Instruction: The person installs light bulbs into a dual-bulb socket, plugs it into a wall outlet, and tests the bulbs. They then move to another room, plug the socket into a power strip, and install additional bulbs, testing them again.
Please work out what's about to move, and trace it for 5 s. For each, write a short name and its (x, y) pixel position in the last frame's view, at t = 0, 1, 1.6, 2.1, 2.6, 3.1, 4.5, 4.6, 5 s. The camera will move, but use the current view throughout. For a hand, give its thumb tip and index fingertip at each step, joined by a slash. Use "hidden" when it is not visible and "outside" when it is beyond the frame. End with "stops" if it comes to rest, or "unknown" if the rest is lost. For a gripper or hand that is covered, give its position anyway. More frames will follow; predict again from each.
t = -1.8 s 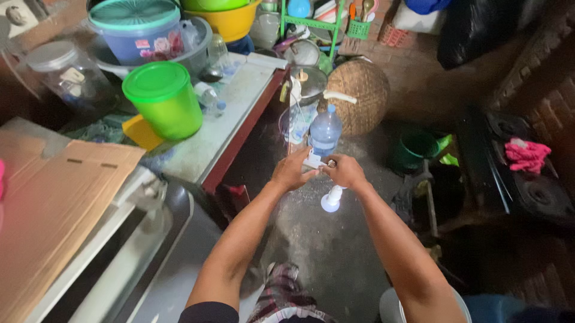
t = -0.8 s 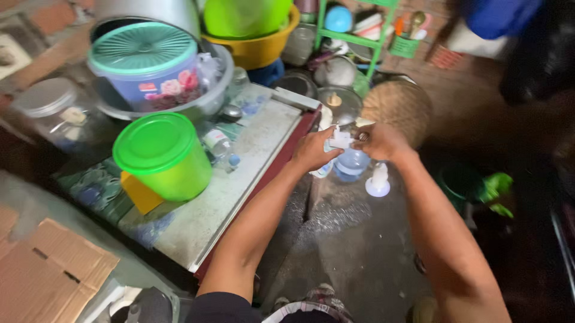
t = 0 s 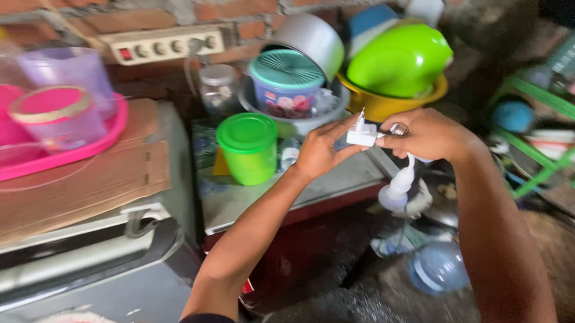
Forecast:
white plug-in gooseneck lamp socket: (385, 137) (227, 80) (206, 48) (202, 35) (189, 32) (183, 28) (178, 30) stops
large round white light bulb: (394, 196) (266, 184) (254, 53) (251, 48) (244, 60) (236, 44) (229, 58) (229, 58) (229, 64)
small white LED bulb: (402, 133) (252, 87) (218, 75) hidden hidden hidden hidden hidden hidden
left hand: (363, 149)/(357, 113) (180, 79)/(180, 73) (175, 65)/(188, 82) (180, 56)/(190, 70) (184, 65)/(185, 76) (172, 56)/(156, 55) (172, 63)/(157, 52) stops
right hand: (379, 143)/(381, 135) (222, 67)/(218, 70) (225, 40)/(210, 41) (192, 25)/(198, 32) (181, 26)/(182, 29) (181, 20)/(182, 22) (168, 21)/(170, 21) (169, 20)/(171, 19) (165, 24)/(169, 20)

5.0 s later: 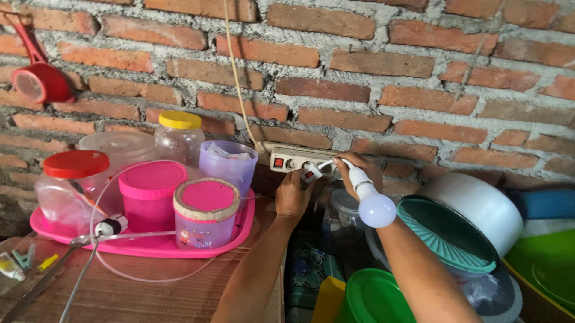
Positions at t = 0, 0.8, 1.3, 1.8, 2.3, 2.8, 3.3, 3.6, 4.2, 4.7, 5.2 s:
small white LED bulb: hidden hidden hidden hidden (418, 188) (409, 262) (391, 299) (391, 296) (396, 301) stops
left hand: (312, 183)/(302, 170) (311, 180)/(304, 164) (311, 179)/(303, 165) (314, 183)/(301, 161) (327, 179)/(322, 172) (338, 192)/(332, 191) (338, 190)/(333, 191) (343, 179)/(349, 191) (356, 168)/(359, 179) (360, 168)/(364, 175) (360, 166)/(365, 173)
right hand: (335, 160)/(338, 156) (338, 157)/(339, 156) (344, 172)/(354, 157) (363, 180)/(370, 162) (406, 175)/(405, 177) (399, 248)/(398, 226) (373, 315)/(367, 281) (374, 315)/(371, 277) (398, 222)/(414, 208) (379, 198)/(375, 201) (374, 198)/(377, 200)

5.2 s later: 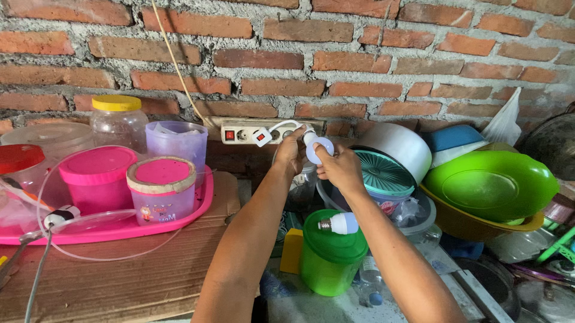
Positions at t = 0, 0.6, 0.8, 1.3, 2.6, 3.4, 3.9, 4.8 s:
large round white light bulb: (319, 150) (317, 151) (317, 151) (323, 150) (322, 150) (323, 150) (321, 153) (321, 175)
left hand: (303, 126)/(309, 132) (303, 126)/(309, 132) (305, 127)/(311, 133) (305, 127)/(310, 133) (306, 127)/(314, 133) (305, 126)/(310, 130) (305, 127)/(310, 132) (306, 154)/(314, 167)
right hand: (316, 147)/(319, 150) (307, 158)/(323, 143) (315, 167)/(321, 138) (315, 152)/(323, 149) (309, 151)/(339, 122) (312, 154)/(339, 128) (315, 166)/(319, 138) (312, 187)/(326, 160)

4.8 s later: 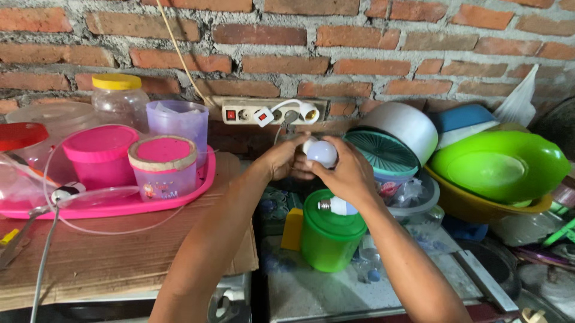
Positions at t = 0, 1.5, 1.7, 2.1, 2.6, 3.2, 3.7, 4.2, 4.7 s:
large round white light bulb: (321, 153) (293, 157) (295, 150) (303, 147) stops
small white LED bulb: (341, 206) (349, 146) (337, 131) (324, 126) (319, 123) stops
left hand: (306, 133)/(315, 147) (290, 121)/(295, 124) (288, 106)/(294, 117) (301, 104)/(304, 112) stops
right hand: (311, 165)/(326, 138) (346, 154)/(353, 134) (332, 143)/(344, 120) (319, 136)/(334, 121) (312, 134)/(329, 118) (316, 125)/(331, 118) (326, 120)/(325, 118) (317, 127)/(334, 116) (324, 121)/(332, 121)

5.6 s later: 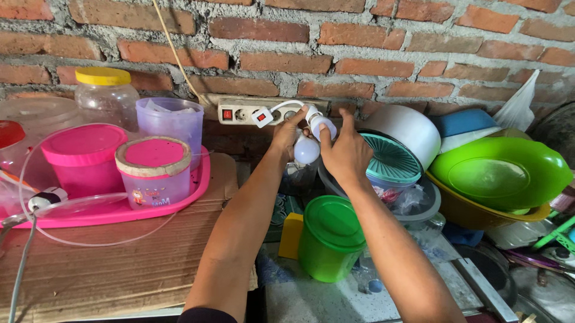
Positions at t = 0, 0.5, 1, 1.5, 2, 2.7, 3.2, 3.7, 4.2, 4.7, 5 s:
large round white light bulb: (306, 150) (305, 150) (305, 150) (305, 151) (305, 150) (305, 151) (305, 150) (306, 150) (305, 153) (268, 163) (265, 161)
left hand: (306, 106)/(307, 115) (305, 106)/(306, 116) (306, 108)/(306, 116) (304, 107)/(307, 115) (305, 107)/(307, 114) (306, 107)/(308, 115) (306, 107)/(305, 115) (306, 107)/(305, 117) (300, 107)/(304, 114) (267, 121)/(263, 135) (263, 120)/(262, 132)
right hand: (323, 127)/(343, 110) (318, 138)/(339, 108) (317, 132)/(339, 105) (316, 143)/(340, 105) (315, 142)/(345, 107) (311, 136)/(346, 104) (316, 136)/(339, 103) (316, 139)/(340, 103) (313, 140)/(340, 104) (369, 119)/(378, 100) (386, 129)/(370, 125)

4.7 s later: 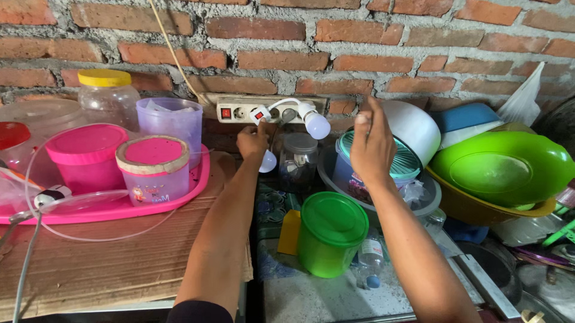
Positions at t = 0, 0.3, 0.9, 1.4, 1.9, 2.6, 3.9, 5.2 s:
right hand: (362, 116)/(371, 96) (381, 125)/(366, 122) (381, 132)/(362, 132) (380, 131)/(361, 131) (371, 129)/(355, 129) (371, 130)/(356, 130) (373, 135)/(358, 135) (367, 133)/(356, 134)

